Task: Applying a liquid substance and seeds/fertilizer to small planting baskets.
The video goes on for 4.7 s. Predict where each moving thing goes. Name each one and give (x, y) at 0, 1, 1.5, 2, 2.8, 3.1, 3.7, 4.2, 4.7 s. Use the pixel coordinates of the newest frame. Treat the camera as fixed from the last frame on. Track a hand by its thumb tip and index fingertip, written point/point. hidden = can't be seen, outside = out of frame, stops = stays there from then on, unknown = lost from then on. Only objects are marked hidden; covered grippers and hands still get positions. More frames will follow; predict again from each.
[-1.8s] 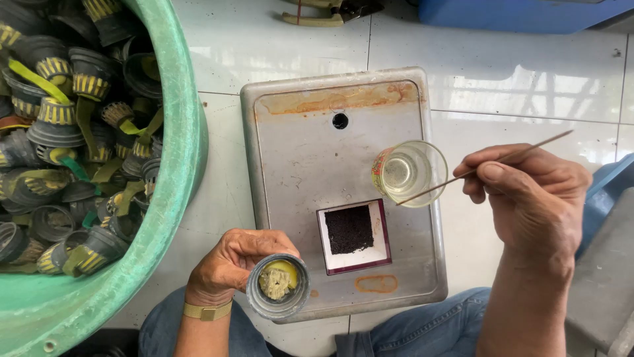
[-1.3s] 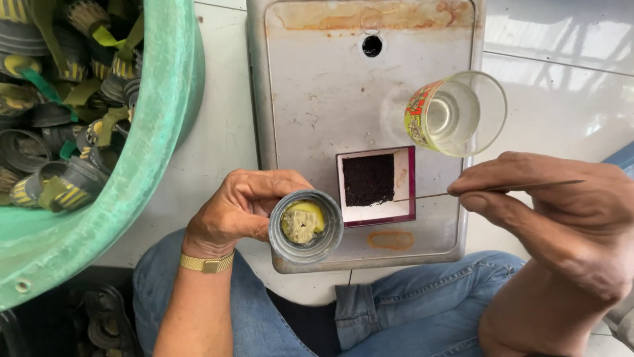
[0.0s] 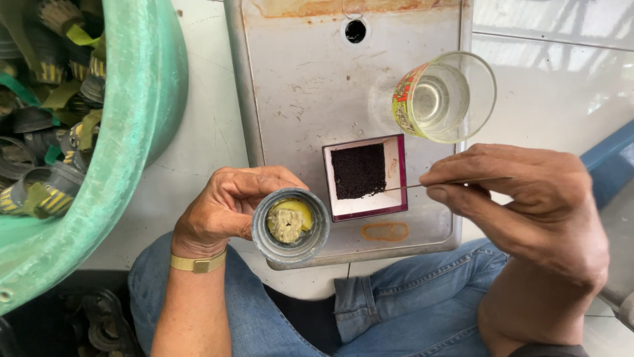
thin wooden stick: (451, 182) (538, 216) (505, 190) (494, 185) (502, 183) (503, 182) (500, 183) (490, 183) (491, 179)
gray net pot with yellow sponge and wick: (290, 225) (320, 214) (294, 208) (283, 213) stops
left hand: (264, 236)/(291, 198) (295, 240)/(319, 189) (276, 232)/(296, 184) (266, 231)/(284, 193) (266, 237)/(284, 194) (262, 238)/(282, 192) (261, 238)/(278, 193) (267, 238)/(286, 196) (265, 239)/(283, 201)
right hand: (439, 193)/(433, 174) (571, 213)/(562, 207) (526, 187)/(522, 186) (511, 180)/(506, 185) (515, 174)/(508, 181) (518, 173)/(509, 180) (515, 173)/(508, 180) (501, 175)/(495, 182) (507, 171)/(498, 177)

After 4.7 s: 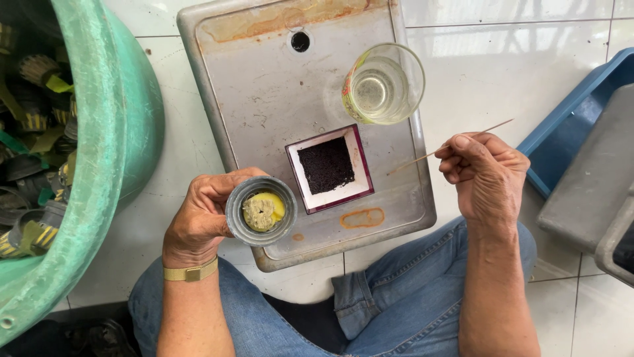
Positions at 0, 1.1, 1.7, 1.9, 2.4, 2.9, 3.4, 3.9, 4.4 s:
thin wooden stick: (450, 147) (468, 132) (464, 133) (467, 132) (494, 182) (488, 207) (412, 216) (399, 214) (399, 217)
gray net pot with yellow sponge and wick: (261, 210) (267, 180) (266, 184) (267, 186) (228, 229) (198, 267) (247, 218) (255, 212) (256, 215)
left hand: (247, 233)/(259, 196) (257, 211)/(265, 175) (255, 212)/(265, 179) (256, 212)/(265, 180) (218, 261)/(221, 226) (214, 309)/(210, 226) (241, 257)/(235, 181) (245, 249)/(241, 179) (247, 251)/(242, 181)
right hand: (461, 136)/(456, 144) (482, 125)/(474, 130) (477, 126)/(470, 130) (480, 124)/(474, 130) (511, 177)/(500, 183) (514, 200)/(505, 209) (429, 211)/(423, 213) (411, 211)/(406, 214) (413, 212)/(407, 215)

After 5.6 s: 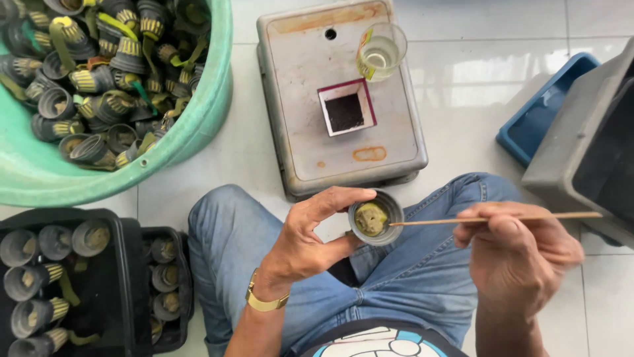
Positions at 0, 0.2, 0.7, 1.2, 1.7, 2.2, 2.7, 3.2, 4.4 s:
thin wooden stick: (495, 219) (505, 238) (439, 96) (392, 103) (394, 104) (494, 125) (590, 248) (570, 249) (545, 248)
gray net pot with yellow sponge and wick: (375, 217) (386, 216) (301, 126) (304, 129) (307, 127) (377, 150) (423, 219) (427, 222) (418, 209)
left hand: (365, 245)/(371, 195) (371, 238)/(383, 192) (312, 151)/(292, 105) (312, 151)/(295, 113) (314, 150)/(298, 111) (372, 179)/(371, 124) (393, 242)/(423, 198) (396, 246)/(427, 202) (393, 235)/(428, 204)
right hand: (509, 216)/(487, 219) (507, 232)/(493, 227) (436, 91)/(433, 92) (385, 101)/(389, 101) (390, 100)/(394, 101) (516, 113)/(506, 124) (573, 235)/(560, 222) (558, 232)/(552, 223) (487, 233)/(505, 217)

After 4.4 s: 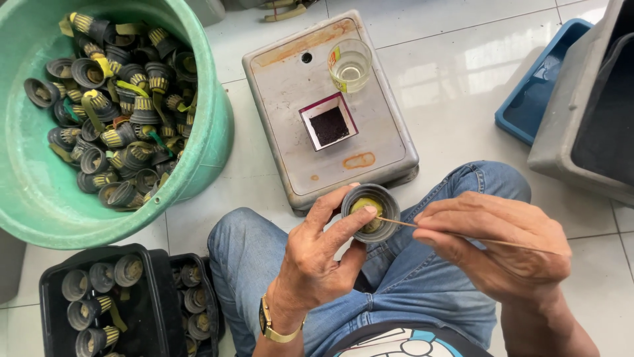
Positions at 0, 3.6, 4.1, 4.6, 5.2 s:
gray net pot with yellow sponge and wick: (369, 213) outside outside outside outside
left hand: (356, 241)/(370, 207) outside (119, 351)/outside outside (152, 186)/(127, 175)

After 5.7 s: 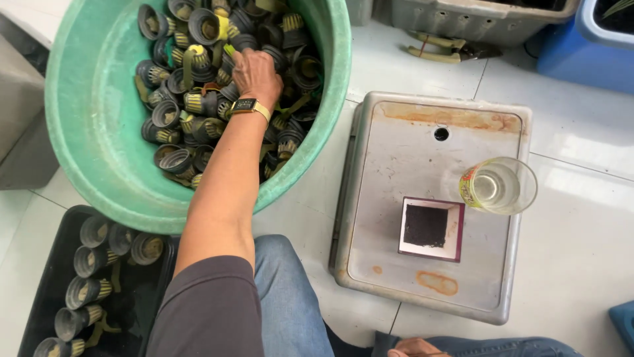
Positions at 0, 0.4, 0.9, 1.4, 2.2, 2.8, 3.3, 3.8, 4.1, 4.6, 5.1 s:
gray net pot with yellow sponge and wick: (269, 60) (274, 93) outside outside outside outside outside outside outside outside outside
left hand: (271, 74)/(262, 64) (275, 127)/(265, 96) outside outside outside outside outside outside outside outside outside
right hand: (392, 350)/(398, 354) (411, 351)/(408, 348) outside outside outside outside outside outside outside outside outside

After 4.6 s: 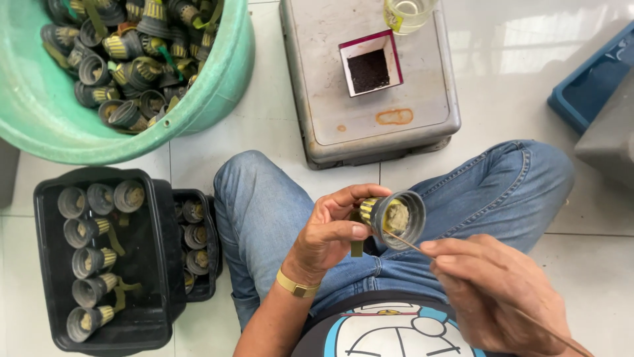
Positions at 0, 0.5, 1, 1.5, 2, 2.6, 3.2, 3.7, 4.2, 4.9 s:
thin wooden stick: (485, 295) (465, 293) (490, 278) (488, 278) (476, 297) (477, 270) (466, 290) (474, 259) (489, 291) (486, 294)
gray net pot with yellow sponge and wick: (395, 218) (393, 222) (405, 207) (409, 206) (401, 222) (405, 209) (410, 208) (412, 215) (397, 232) (404, 228)
left hand: (364, 231)/(384, 192) (364, 229)/(382, 190) (385, 230)/(392, 187) (389, 230)/(395, 189) (368, 230)/(389, 196) (376, 224)/(392, 188) (382, 221)/(393, 190) (382, 228)/(395, 198) (396, 251)/(406, 203) (400, 240)/(409, 202)
right hand: (442, 263)/(451, 250) (432, 276)/(451, 263) (437, 249)/(450, 239) (445, 240)/(461, 236) (431, 264)/(442, 250) (439, 247)/(451, 237) (435, 249)/(448, 241) (438, 240)/(451, 228) (429, 260)/(443, 244) (437, 249)/(449, 240)

